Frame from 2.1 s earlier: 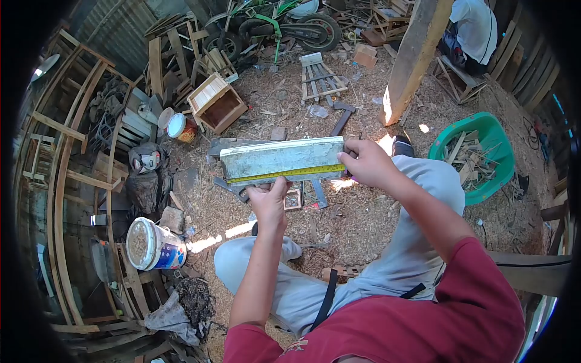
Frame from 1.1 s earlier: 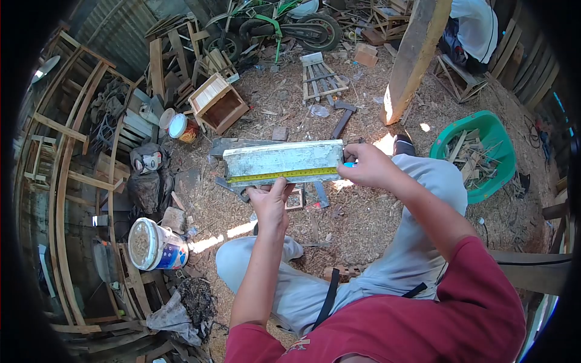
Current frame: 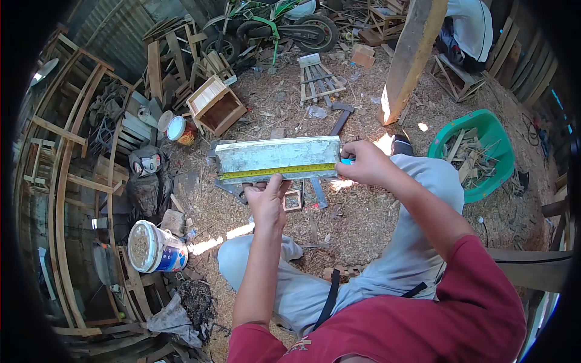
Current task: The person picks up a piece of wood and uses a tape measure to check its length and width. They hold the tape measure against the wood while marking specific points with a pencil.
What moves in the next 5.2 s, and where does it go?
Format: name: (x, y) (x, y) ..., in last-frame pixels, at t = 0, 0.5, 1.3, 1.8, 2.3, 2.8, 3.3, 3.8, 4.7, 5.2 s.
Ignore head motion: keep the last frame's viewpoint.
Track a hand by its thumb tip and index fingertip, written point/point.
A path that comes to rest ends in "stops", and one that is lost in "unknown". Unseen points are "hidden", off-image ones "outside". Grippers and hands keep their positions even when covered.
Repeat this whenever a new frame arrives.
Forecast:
pink and blue tape measure with yellow blade: (347, 164) (349, 163) (353, 160) (353, 163) (352, 164) (350, 165) (353, 172) (354, 173) stops
left hand: (277, 174)/(259, 165) (279, 170)/(255, 160) (278, 169)/(246, 157) (275, 170)/(242, 159) (273, 172)/(243, 159) (272, 172)/(244, 161) (271, 173)/(246, 162) (270, 172)/(248, 163) (274, 174)/(249, 162) (277, 175)/(254, 162)
right hand: (339, 168)/(347, 165) (343, 165)/(351, 164) (345, 165)/(353, 164) (342, 164)/(350, 163) (341, 166)/(351, 167) (341, 167)/(350, 169) (334, 151)/(345, 168) (336, 150)/(345, 168) (341, 173)/(355, 174) (341, 176)/(356, 177)

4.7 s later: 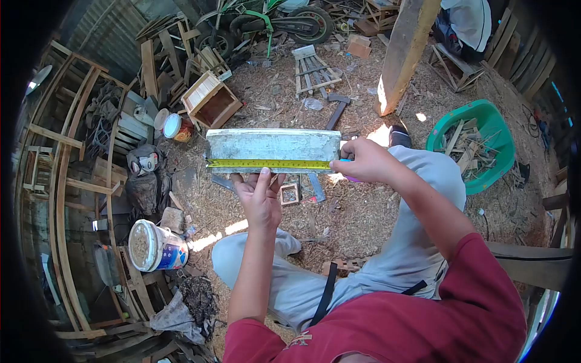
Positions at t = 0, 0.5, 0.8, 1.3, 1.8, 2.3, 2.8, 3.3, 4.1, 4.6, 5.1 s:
white painted wooden board: (273, 151) (275, 152) (276, 153) (288, 182) (281, 187) (277, 185) (277, 185) (275, 192) (272, 196) (277, 199) (276, 200)
pink and blue tape measure with yellow blade: (348, 169) (349, 170) (348, 174) (346, 204) (342, 211) (338, 204) (340, 205) (338, 213) stops
left hand: (265, 170)/(241, 158) (268, 170)/(245, 158) (269, 171)/(246, 158) (282, 192)/(264, 184) (275, 198)/(261, 193) (269, 197)/(253, 188) (270, 199)/(257, 188) (268, 203)/(257, 195) (266, 207)/(255, 199) (269, 209)/(260, 203) (268, 208)/(265, 204)
right hand: (334, 167)/(349, 168) (335, 170)/(350, 171) (334, 171)/(350, 173) (332, 202)/(342, 205) (328, 207)/(336, 211) (330, 205)/(331, 206) (330, 204)/(332, 205) (326, 210)/(329, 211) (325, 215)/(329, 218) (326, 205)/(330, 218) (327, 200)/(331, 213)

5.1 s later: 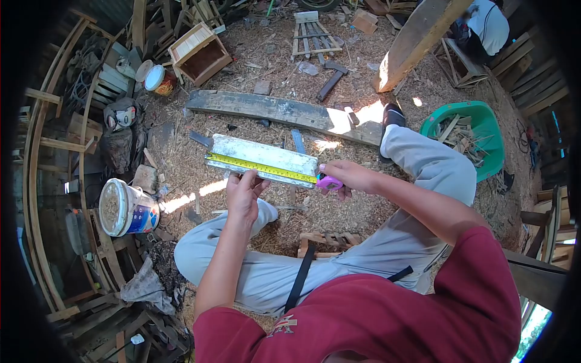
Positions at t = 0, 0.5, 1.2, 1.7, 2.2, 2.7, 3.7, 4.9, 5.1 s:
white painted wooden board: (263, 161) (261, 160) (279, 164) (285, 165) (282, 169) (283, 174) (286, 164) (289, 192) (289, 192)
pink and blue tape measure with yellow blade: (329, 181) (328, 176) (342, 184) (348, 183) (344, 189) (346, 194) (350, 184) stops
left hand: (253, 169)/(250, 164) (248, 169)/(249, 165) (258, 172)/(270, 166) (221, 171)/(268, 164) (219, 173)/(262, 164) (220, 176)/(260, 163) (295, 199)/(291, 190) (285, 214)/(290, 173) (286, 213)/(290, 173)
right hand: (321, 167)/(321, 182) (319, 191)/(321, 180) (329, 173)/(328, 178) (335, 174)/(338, 179) (331, 178)/(330, 176) (334, 183)/(334, 183) (338, 171)/(336, 171) (337, 178)/(342, 178) (335, 180)/(344, 179)

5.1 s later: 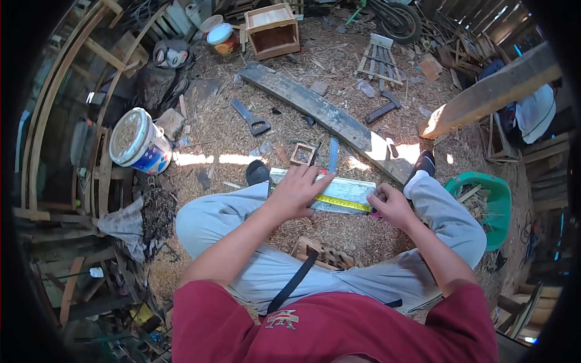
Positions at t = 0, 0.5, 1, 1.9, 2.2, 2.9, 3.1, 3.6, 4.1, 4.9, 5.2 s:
white painted wooden board: (322, 191) (319, 188) (319, 182) (316, 186) (317, 187) (317, 186) (317, 186) (322, 188) (324, 190) (326, 203) (327, 202)
pink and blue tape measure with yellow blade: (377, 211) (378, 201) (389, 197) (386, 196) (382, 200) (386, 198) (386, 198) (388, 196) (389, 198) (383, 208) (383, 207)
left hand: (311, 211)/(335, 175) (308, 207)/(327, 168) (306, 202)/(326, 163) (304, 204)/(323, 170) (309, 208)/(322, 170) (309, 206)/(322, 168) (311, 207)/(322, 169) (313, 207)/(324, 172) (314, 209)/(326, 174) (317, 222)/(327, 188) (318, 222)/(327, 188)
right hand: (368, 198)/(374, 200) (369, 203)/(374, 198) (383, 200)/(388, 197) (377, 196)/(385, 196) (373, 200)/(380, 200) (377, 200)/(383, 199) (378, 199)/(384, 198) (381, 196)/(384, 194) (377, 191)/(385, 199) stops

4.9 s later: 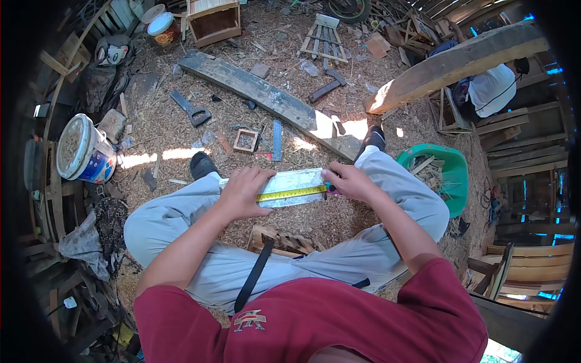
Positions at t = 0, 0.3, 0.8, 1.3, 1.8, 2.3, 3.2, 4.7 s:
white painted wooden board: (273, 189) (274, 188) (271, 186) (270, 186) (267, 179) (256, 175) (222, 145) (210, 126)
pink and blue tape measure with yellow blade: (334, 188) (334, 187) (333, 183) (335, 183) (332, 172) (322, 162) (280, 110) (266, 90)
left hand: (266, 210)/(272, 173) (267, 210)/(272, 173) (266, 208)/(270, 171) (265, 207)/(270, 170) (262, 203)/(264, 164) (252, 197)/(251, 159) (224, 171)/(211, 135) (214, 151)/(200, 118)
right hand: (323, 172)/(330, 178) (326, 170)/(332, 178) (328, 167)/(332, 172) (334, 158)/(335, 161) (346, 147)/(350, 127) (357, 135)/(362, 119) (316, 145)/(318, 146) (249, 137)/(246, 137)

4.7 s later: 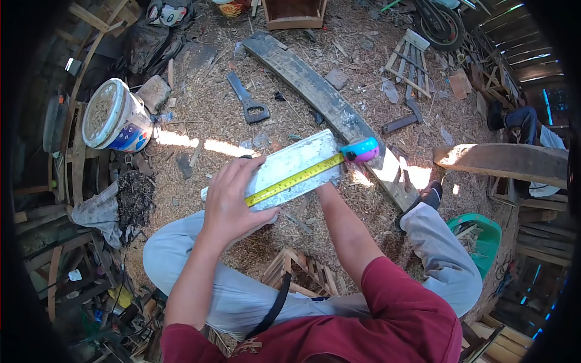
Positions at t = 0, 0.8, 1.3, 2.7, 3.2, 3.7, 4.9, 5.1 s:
white painted wooden board: (274, 175) (287, 196) (338, 238) (355, 248) (352, 245) stops
pink and blue tape measure with yellow blade: (360, 151) (380, 179) (427, 237) (450, 253) (444, 250) stops
black marking pencil: hidden (452, 139) (449, 305) (413, 268) (403, 264) (400, 265) stops
left hand: (273, 208)/(262, 161) (282, 225)/(277, 178) (319, 262)/(331, 218) (338, 274)/(356, 228) (337, 269)/(354, 224) stops
right hand: (308, 156)/(304, 154) (437, 133)/(435, 131) (425, 280)/(425, 272) (378, 271)/(382, 265) (370, 269)/(375, 262) (369, 267)/(374, 264) stops

